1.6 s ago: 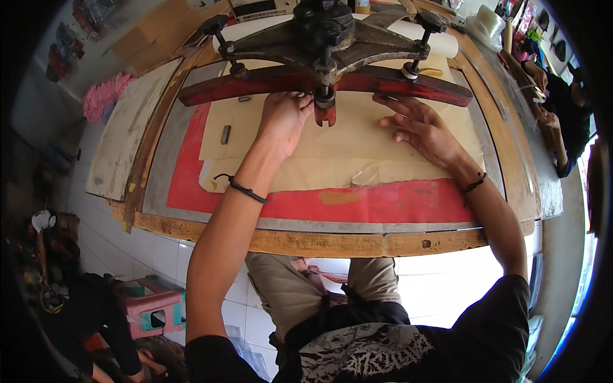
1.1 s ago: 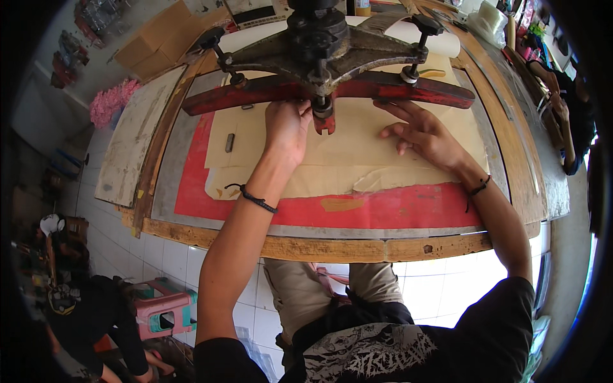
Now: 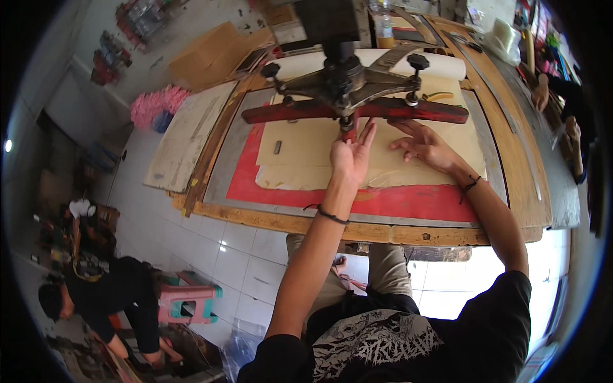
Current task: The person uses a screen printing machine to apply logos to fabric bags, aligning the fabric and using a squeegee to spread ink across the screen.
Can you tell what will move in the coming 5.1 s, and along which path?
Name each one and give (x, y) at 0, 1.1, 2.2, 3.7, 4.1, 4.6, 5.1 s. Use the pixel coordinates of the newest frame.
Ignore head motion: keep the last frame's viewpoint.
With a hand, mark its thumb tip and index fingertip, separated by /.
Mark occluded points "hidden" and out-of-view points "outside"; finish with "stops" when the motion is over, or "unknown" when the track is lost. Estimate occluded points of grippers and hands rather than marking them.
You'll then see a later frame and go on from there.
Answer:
left hand: (347, 129)/(353, 115) (394, 128)/(361, 108) (387, 129)/(359, 107) (330, 126)/(324, 128) (332, 124)/(330, 127) (332, 120)/(327, 125) (331, 119)/(326, 131)
right hand: (405, 146)/(393, 119) (409, 145)/(399, 120) (409, 141)/(406, 116) (404, 148)/(391, 121) stops

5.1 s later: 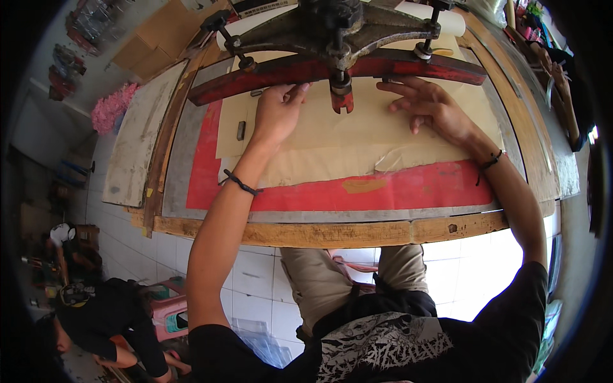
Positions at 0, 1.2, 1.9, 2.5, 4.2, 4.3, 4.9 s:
left hand: (309, 84)/(303, 101) (307, 86)/(304, 94) (307, 85)/(304, 95) (305, 86)/(303, 94) (303, 84)/(306, 85) (303, 85)/(306, 86) (298, 95)/(303, 97)

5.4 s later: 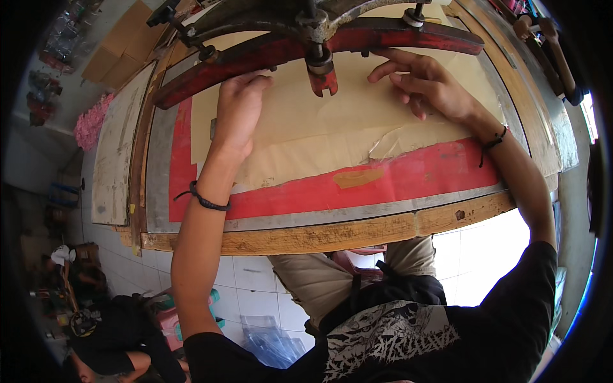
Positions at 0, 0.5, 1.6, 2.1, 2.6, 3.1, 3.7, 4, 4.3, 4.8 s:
left hand: (269, 78)/(277, 73) (260, 80)/(266, 80) (282, 80)/(273, 81) (254, 49)/(278, 76) (245, 49)/(276, 69) (237, 53)/(256, 62) (249, 46)/(274, 59) (242, 47)/(271, 62) (244, 49)/(276, 63) (246, 50)/(268, 64)
right hand: (399, 79)/(374, 52) (400, 79)/(373, 53) (400, 69)/(377, 60) (399, 44)/(374, 54) (392, 39)/(367, 51) (389, 37)/(371, 55) (383, 52)/(369, 51) stops

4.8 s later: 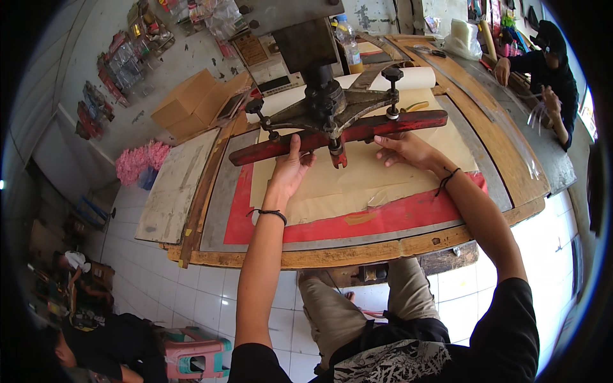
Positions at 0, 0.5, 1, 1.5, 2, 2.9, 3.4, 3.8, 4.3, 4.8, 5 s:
left hand: (294, 135)/(308, 147) (310, 150)/(312, 150) (314, 151)/(316, 150) (319, 157)/(320, 151) (323, 159)/(321, 152) (320, 160)/(319, 152) (314, 154)/(316, 152) stops

